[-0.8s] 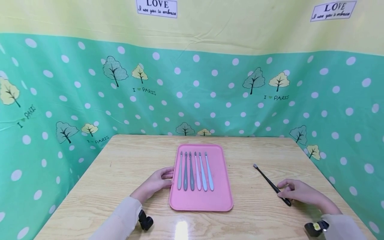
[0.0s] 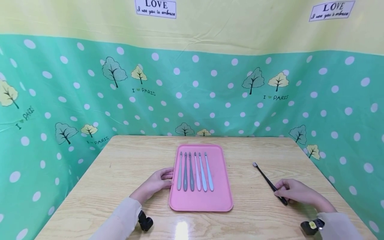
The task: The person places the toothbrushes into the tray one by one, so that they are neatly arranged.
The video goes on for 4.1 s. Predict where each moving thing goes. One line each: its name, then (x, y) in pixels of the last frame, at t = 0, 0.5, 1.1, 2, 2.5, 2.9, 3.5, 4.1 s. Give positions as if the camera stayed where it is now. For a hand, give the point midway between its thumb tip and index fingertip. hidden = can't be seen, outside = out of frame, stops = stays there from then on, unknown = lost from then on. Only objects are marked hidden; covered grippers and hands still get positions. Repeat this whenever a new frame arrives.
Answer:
black toothbrush: (269, 183) (261, 179) (245, 176) (221, 171) (217, 171) stops
right hand: (275, 194) (265, 189) (247, 186) (221, 181) (217, 180) stops

